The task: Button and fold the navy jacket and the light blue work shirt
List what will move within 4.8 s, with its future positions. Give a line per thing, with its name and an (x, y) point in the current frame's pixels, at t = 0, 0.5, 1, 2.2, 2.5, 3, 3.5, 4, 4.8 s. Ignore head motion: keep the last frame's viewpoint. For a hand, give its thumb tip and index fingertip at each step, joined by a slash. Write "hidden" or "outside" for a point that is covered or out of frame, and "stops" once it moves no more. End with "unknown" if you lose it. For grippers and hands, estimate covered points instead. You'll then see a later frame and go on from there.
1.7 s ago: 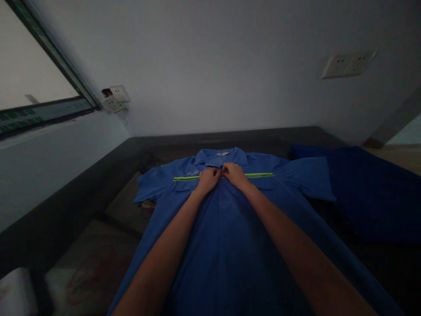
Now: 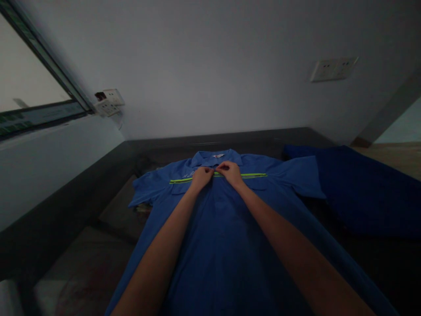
left hand: (213, 169)/(213, 175) (215, 172)/(214, 176) (215, 174)/(214, 175) (217, 174)/(215, 175) (212, 172)/(213, 171) (211, 176)/(211, 169) (210, 174)/(211, 168) (177, 172)/(179, 166) (176, 172)/(174, 165)
right hand: (217, 169)/(217, 170) (218, 169)/(218, 170) (217, 169)/(218, 169) (218, 169)/(218, 171) (222, 169)/(220, 169) (226, 172)/(227, 166) (227, 171)/(228, 165) (256, 162)/(254, 158) (256, 163)/(256, 157)

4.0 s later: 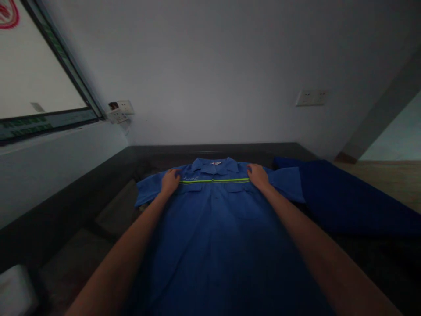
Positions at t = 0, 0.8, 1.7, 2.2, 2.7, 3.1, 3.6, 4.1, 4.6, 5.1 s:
light blue work shirt: (216, 228) (216, 226) (215, 231) (219, 235) (220, 240) (220, 238) stops
left hand: (179, 176)/(181, 172) (177, 177)/(176, 170) (159, 202)/(154, 202) (163, 211)/(156, 211) (163, 217)/(164, 207) (216, 246)/(219, 225) (218, 254)/(223, 230) (209, 201)/(214, 199) (213, 206)/(212, 204) (214, 207)/(211, 205)
right hand: (249, 170)/(247, 167) (250, 171)/(250, 167) (276, 192)/(281, 197) (285, 205)/(288, 201) (287, 207)/(286, 200) (235, 248)/(228, 225) (239, 255)/(231, 240) (215, 208)/(221, 203) (220, 210)/(222, 204) (225, 202)/(222, 199)

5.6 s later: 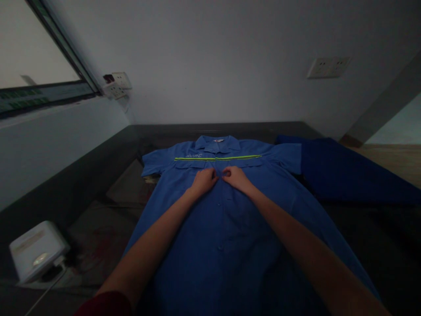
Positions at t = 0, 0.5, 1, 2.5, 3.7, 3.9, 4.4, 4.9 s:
right hand: (223, 177)/(222, 173) (224, 174)/(221, 171) (223, 171)/(220, 176) (220, 176)/(220, 175) (219, 169)/(222, 170) stops

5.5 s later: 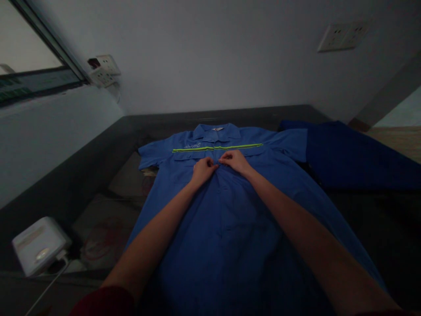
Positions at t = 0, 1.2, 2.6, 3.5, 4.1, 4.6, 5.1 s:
left hand: (217, 166)/(214, 167) (214, 166)/(215, 157) (213, 190)/(216, 189) (218, 195)/(217, 195) (221, 193)/(220, 192) (220, 192)/(221, 193) (216, 191)/(219, 192)
right hand: (218, 161)/(220, 162) (224, 163)/(222, 158) (219, 200)/(226, 197) (232, 196)/(229, 192) (230, 193)/(226, 186) (227, 187)/(222, 191) (223, 191)/(218, 191)

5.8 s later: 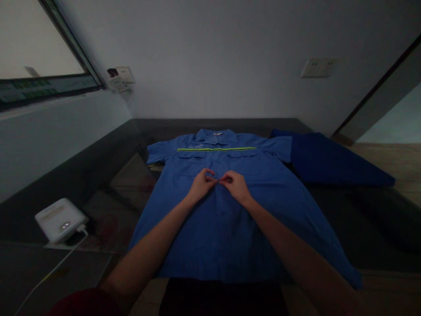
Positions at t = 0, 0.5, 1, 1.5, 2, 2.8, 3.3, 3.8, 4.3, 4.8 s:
left hand: (218, 182)/(215, 175) (219, 186)/(219, 177) (219, 186)/(219, 177) (218, 186)/(219, 176) (217, 185)/(219, 177) (216, 182)/(219, 179) (218, 189)/(221, 178) (222, 196)/(230, 186) (215, 201)/(222, 199) (211, 211)/(216, 213)
right hand: (221, 182)/(221, 182) (221, 181)/(222, 182) (221, 179)/(222, 180) (221, 179)/(222, 181) (221, 180)/(221, 182) (223, 180)/(221, 182) (256, 195)/(255, 180) (279, 209)/(275, 193) (271, 213)/(264, 204) (216, 228)/(223, 220)

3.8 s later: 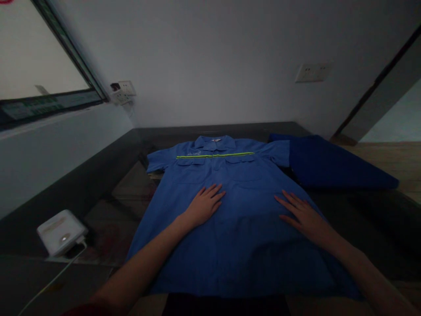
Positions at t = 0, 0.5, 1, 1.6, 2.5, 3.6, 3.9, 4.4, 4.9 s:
left hand: (220, 203)/(228, 193) (213, 209)/(219, 207) (209, 219)/(214, 221) (216, 225)/(217, 223) (219, 224)/(220, 228) (215, 223)/(218, 228) (215, 223)/(218, 227) (213, 224)/(219, 226) (214, 220)/(215, 223)
right hand: (279, 215)/(275, 198) (269, 220)/(263, 211) (214, 237)/(221, 229) (229, 226)/(225, 223) (229, 221)/(221, 220) (229, 219)/(221, 217) (226, 221)/(218, 220) (225, 220)/(218, 223) (224, 222)/(220, 225)

